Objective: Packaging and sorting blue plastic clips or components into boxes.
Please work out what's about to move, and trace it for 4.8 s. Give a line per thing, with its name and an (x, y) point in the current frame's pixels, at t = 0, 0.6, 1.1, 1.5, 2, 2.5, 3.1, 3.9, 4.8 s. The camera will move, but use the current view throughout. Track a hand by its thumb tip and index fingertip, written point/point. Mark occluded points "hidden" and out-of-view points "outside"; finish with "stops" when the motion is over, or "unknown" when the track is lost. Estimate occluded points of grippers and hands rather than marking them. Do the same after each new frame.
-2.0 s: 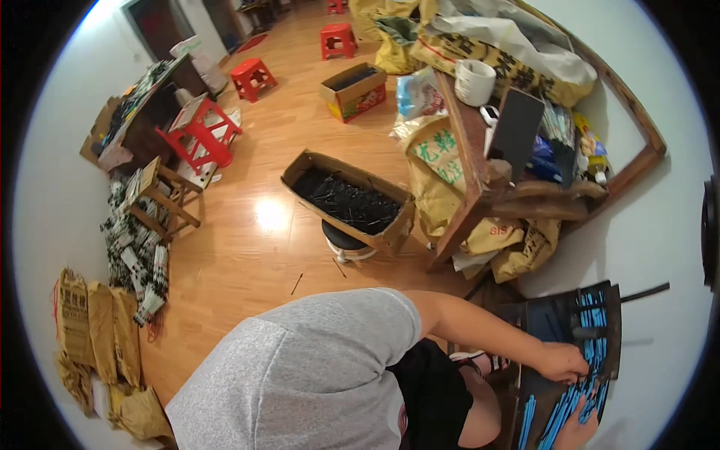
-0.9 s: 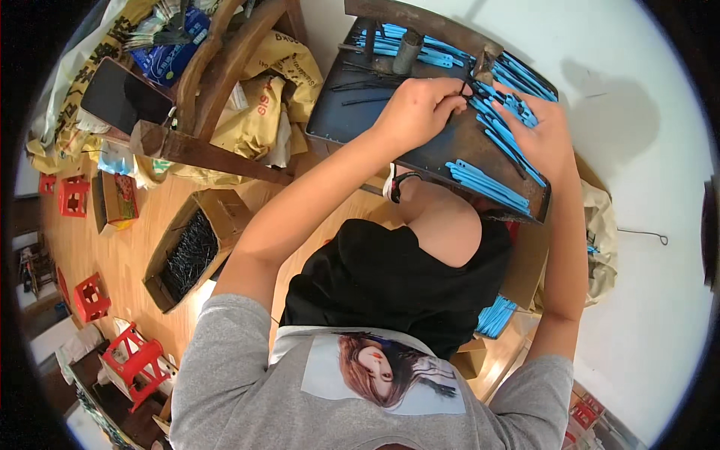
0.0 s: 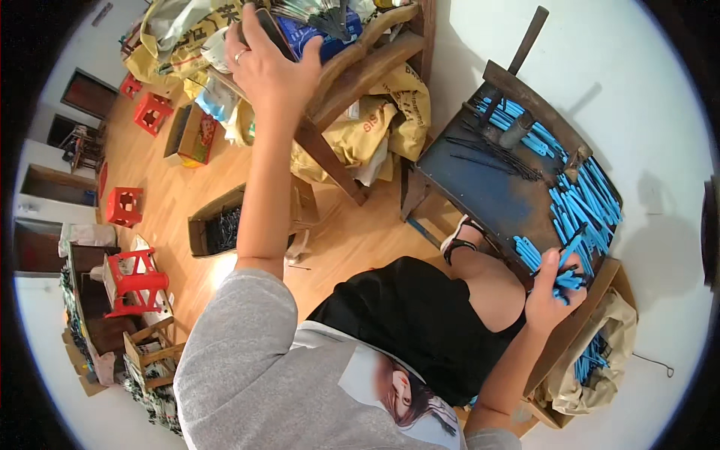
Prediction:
bundle of blue plastic strips: (567, 279) (562, 291) (590, 295) (585, 266) (566, 241) (571, 246) (592, 262) (549, 243) hidden
left hand: (332, 49)/(276, 16) (290, 46)/(231, 38) (485, 173)/(492, 141) (496, 184)/(501, 175) (499, 187)/(502, 181) (501, 187)/(504, 180) (492, 181)/(497, 173) (473, 176)/(480, 170) (478, 172)/(489, 165)
right hand: (558, 259)/(555, 271) (551, 267)/(551, 277) (596, 273)/(588, 279) (600, 242)/(590, 255) (561, 212)/(569, 226) (574, 216)/(575, 234) (582, 224)/(588, 242) (531, 245)/(553, 235) (532, 290)/(538, 272)

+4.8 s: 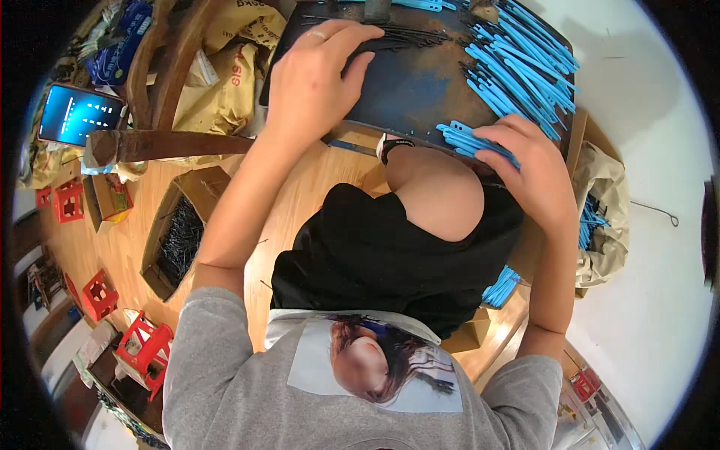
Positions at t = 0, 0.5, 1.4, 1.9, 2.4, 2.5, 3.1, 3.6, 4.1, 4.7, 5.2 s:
blue plastic strip: (484, 142) (479, 120) (483, 45) (487, 46) (509, 79) (571, 104) (390, 190) (407, 232) (520, 165) (488, 109) (490, 118)
left hand: (369, 57)/(377, 44) (351, 41)/(354, 38) (439, 47)/(441, 36) (447, 43)/(451, 33) (443, 85)/(441, 74) (408, 85)/(408, 73) (365, 20)/(359, 10) (352, 17)/(358, 5) (359, 2)/outside (372, 9)/(374, 2) (375, 14)/(376, 7)
right hand: (494, 162)/(494, 140) (495, 138)/(493, 123) (496, 63)/(488, 46) (492, 53)/(486, 31) (513, 87)/(512, 79) (548, 115)/(543, 107) (386, 214)/(405, 198) (403, 252)/(409, 247) (506, 162)/(515, 149) (492, 129)/(495, 109) (499, 131)/(499, 117)

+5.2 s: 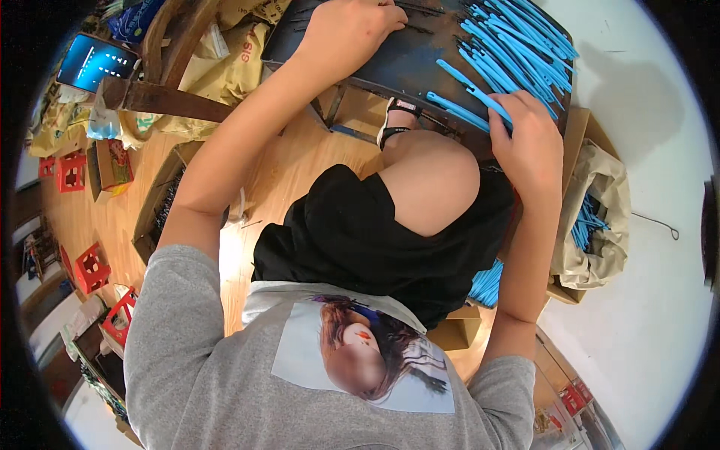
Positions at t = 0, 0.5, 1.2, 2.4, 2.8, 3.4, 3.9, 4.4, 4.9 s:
blue plastic strip: (495, 107) (495, 105) (485, 89) (587, 106) (518, 60) (529, 44) (523, 53) (547, 83) (494, 113)
blue plastic strip: (467, 83) (465, 80) (473, 67) (543, 66) (484, 15) (487, 9) (470, 7) hidden hidden
thin black plastic pin: hidden hidden outside outside outside outside (473, 14) hidden hidden
left hand: (392, 3)/outside (387, 4)/outside (389, 19)/(393, 1) (445, 18)/(446, 7) (464, 18)/(465, 14) (473, 21)/(474, 17) (477, 28)/(476, 25) (363, 47)/(368, 34) (358, 3)/outside
right hand: (503, 119)/(504, 106) (507, 120)/(505, 104) (506, 106)/(500, 77) (581, 62)/(561, 50) (506, 50)/(506, 25) (504, 30)/(512, 16) (490, 37)/(497, 25) (530, 69)/(530, 69) (494, 133)/(495, 111)

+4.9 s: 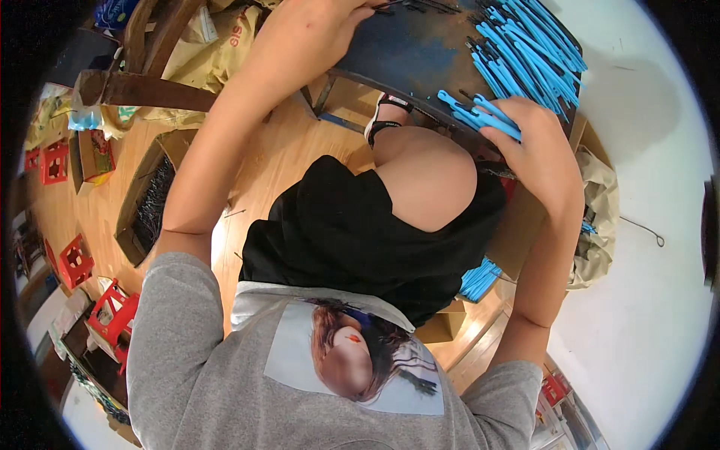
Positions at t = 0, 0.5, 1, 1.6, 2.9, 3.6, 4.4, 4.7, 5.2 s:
blue plastic strip: (498, 117) (484, 91) (459, 86) (523, 58) (543, 51) (548, 53) (533, 40) (516, 25) (519, 17)
blue plastic strip: hidden (455, 107) (449, 98) (492, 28) (512, 17) (517, 17) (504, 11) (493, 4) outside
thin black plastic pin: hidden (432, 9) (442, 1) outside (488, 8) (495, 6) (485, 3) outside outside
left hand: outside outside outside (456, 20)/(457, 12) (478, 20)/(483, 12) (493, 27)/(500, 16) (487, 21)/(491, 9) (474, 14)/(476, 4) (469, 9)/(473, 2)
right hand: (496, 137)/(500, 114) (471, 112)/(484, 93) (467, 107)/(477, 97) (504, 46)/(509, 30) (516, 27)/(525, 18) (525, 32)/(537, 22) (515, 27)/(528, 15) (506, 22)/(511, 6) (501, 16)/(511, 4)

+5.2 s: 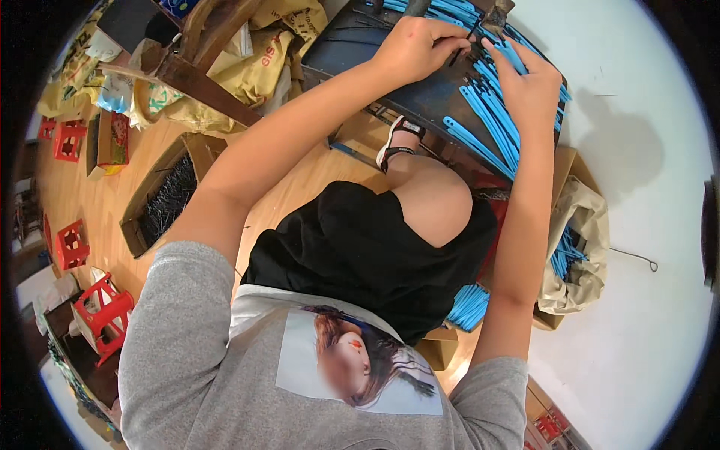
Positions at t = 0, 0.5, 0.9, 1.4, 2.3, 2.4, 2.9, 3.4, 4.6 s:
blue plastic strip: (514, 58) (523, 60) (531, 58) (534, 63) (563, 125) (544, 131) (496, 147) (512, 136) (514, 121)
blue plastic strip: hidden hidden hidden hidden (474, 151) (474, 151) (474, 151) (478, 108) (490, 57)
left hand: (473, 52)/(477, 45) (475, 53)/(480, 48) (478, 59)/(482, 52) (479, 56)/(482, 49) (402, 47)/(407, 34) (386, 33)/(392, 22) (398, 13)/(406, 8) (430, 34)/(430, 31) (447, 45)/(455, 52)
right hand: (499, 57)/(508, 46) (503, 53)/(516, 50) (505, 54)/(517, 58) (507, 61)/(522, 78) (544, 111)/(543, 112) (532, 121)/(537, 118) (494, 161)/(506, 148) (504, 153)/(506, 131) (499, 116)/(503, 83)

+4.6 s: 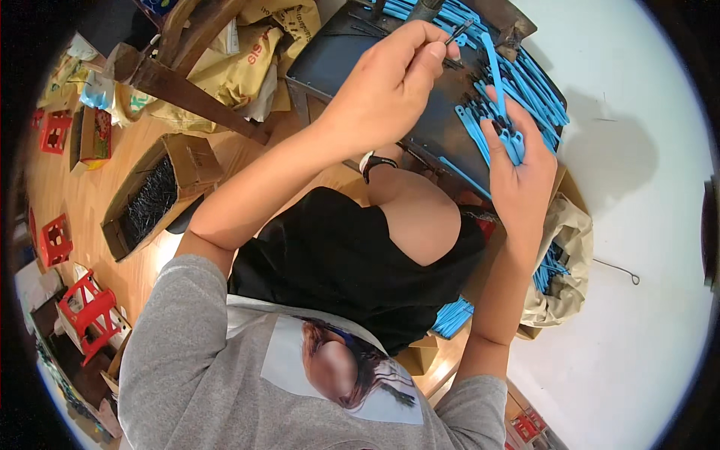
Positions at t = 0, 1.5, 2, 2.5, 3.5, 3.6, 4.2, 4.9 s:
blue plastic strip: (512, 144) (534, 134) (529, 127) (530, 135) (538, 192) (545, 210) (426, 285) (517, 266)
blue plastic strip: (496, 77) (506, 81) (502, 81) (498, 86) (561, 145) (571, 168) (432, 252) (544, 261)
thin black plastic pin: (457, 34) (475, 57) (467, 61) (478, 82) (577, 112) (598, 130) (433, 227) (568, 258)
left hand: (452, 59)/(458, 67) (477, 78)/(479, 74) (473, 72)/(473, 70) (480, 89)/(477, 88) (436, 53)/(419, 51) (437, 43)/(417, 41) (430, 32)/(410, 31) (406, 46)/(390, 44)
right hand: (498, 137)/(505, 103) (525, 130)/(522, 94) (525, 130)/(519, 85) (527, 140)/(518, 97) (520, 175)/(527, 168) (524, 190)/(528, 184) (423, 280)/(424, 282) (528, 236)/(522, 229)

